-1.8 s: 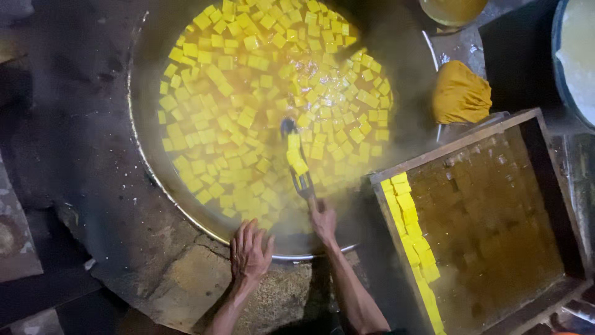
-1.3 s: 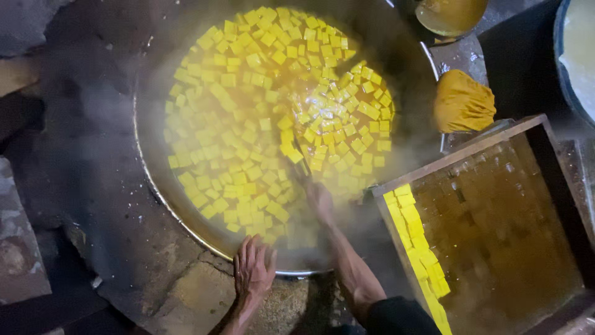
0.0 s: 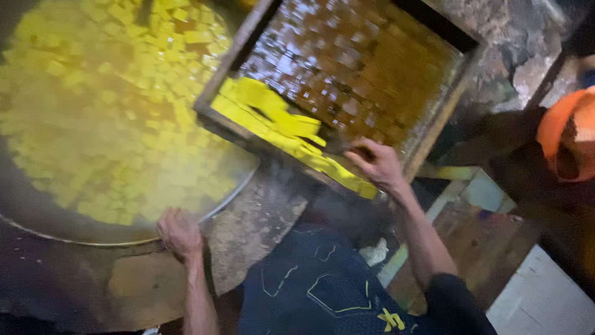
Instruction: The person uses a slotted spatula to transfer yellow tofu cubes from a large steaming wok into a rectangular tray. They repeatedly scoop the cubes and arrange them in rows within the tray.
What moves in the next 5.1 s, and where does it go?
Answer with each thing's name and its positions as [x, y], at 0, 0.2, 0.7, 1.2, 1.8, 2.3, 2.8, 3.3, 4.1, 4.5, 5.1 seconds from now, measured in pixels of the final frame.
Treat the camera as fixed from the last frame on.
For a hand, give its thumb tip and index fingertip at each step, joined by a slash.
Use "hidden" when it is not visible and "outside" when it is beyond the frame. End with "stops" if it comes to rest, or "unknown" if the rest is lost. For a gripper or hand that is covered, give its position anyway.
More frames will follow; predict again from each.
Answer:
slotted metal spatula: [314, 140] [379, 157] [390, 162] [415, 186] [200, 124] [194, 132] [152, 113] [166, 121] [159, 113] [149, 109] [121, 88]
scoop of yellow tofu cubes: [284, 116] [355, 140] [345, 162] [349, 170] hidden hidden hidden hidden hidden hidden hidden
scoop of yellow tofu cubes: hidden hidden hidden hidden hidden hidden hidden [132, 100] [138, 102] [117, 89] [83, 64]
left hand: [187, 213]/[180, 209] [213, 193]/[207, 188] [298, 158]/[294, 149] [325, 159]/[327, 145] [185, 202]/[173, 194] [212, 199]/[194, 195] [215, 202]/[203, 198] [211, 204]/[203, 200] [208, 205]/[200, 202] [209, 205]/[201, 204] [216, 207]/[207, 203]
right hand: [347, 157]/[349, 149] [413, 185]/[419, 178] [424, 194]/[433, 187] [446, 217]/[459, 211] [259, 158]/[261, 157] [214, 143]/[230, 142] [162, 121]/[181, 119] [190, 145]/[199, 143] [171, 125]/[186, 125] [167, 120]/[179, 124] [140, 104]/[153, 106]

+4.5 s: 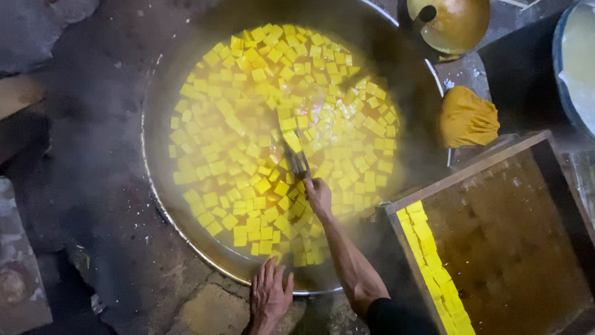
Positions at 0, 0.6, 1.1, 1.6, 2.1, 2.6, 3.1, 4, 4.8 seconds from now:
slotted metal spatula: [295, 156] [288, 127] [368, 155] [439, 238] [455, 261] [454, 269] [432, 268] [441, 237] [315, 194]
scoop of yellow tofu cubes: [289, 130] [283, 98] [377, 138] [440, 225] [430, 219] [420, 216] [428, 217] [426, 204] [426, 204]
left hand: [291, 276]/[281, 266] [286, 275]/[277, 262] [273, 270]/[267, 261] [316, 235]/[314, 226] [405, 207]/[414, 200] [402, 204]/[416, 198] [403, 208]/[409, 204] [382, 233]/[382, 215] [269, 257]/[264, 253]
right hand: [304, 176]/[306, 182] [293, 149]/[296, 154] [383, 210]/[381, 208] [451, 286]/[457, 285] [459, 318]/[467, 316] [458, 325]/[464, 325] [434, 320]/[436, 323] [443, 283]/[454, 284] [328, 219]/[329, 227]

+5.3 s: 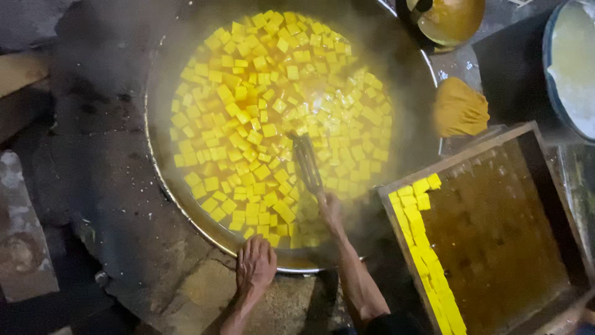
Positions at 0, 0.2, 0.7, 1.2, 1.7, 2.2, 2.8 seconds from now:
slotted metal spatula: [309, 167] [304, 159] [305, 157] [311, 189] [287, 169] [278, 170] [272, 158]
scoop of yellow tofu cubes: hidden hidden hidden hidden [270, 147] [264, 141] [256, 135]
right hand: [318, 193]/[319, 199] [315, 188]/[318, 192] [315, 185]/[315, 193] [325, 212]/[332, 215] [299, 185]/[309, 188] [288, 187]/[292, 194] [278, 175]/[287, 177]

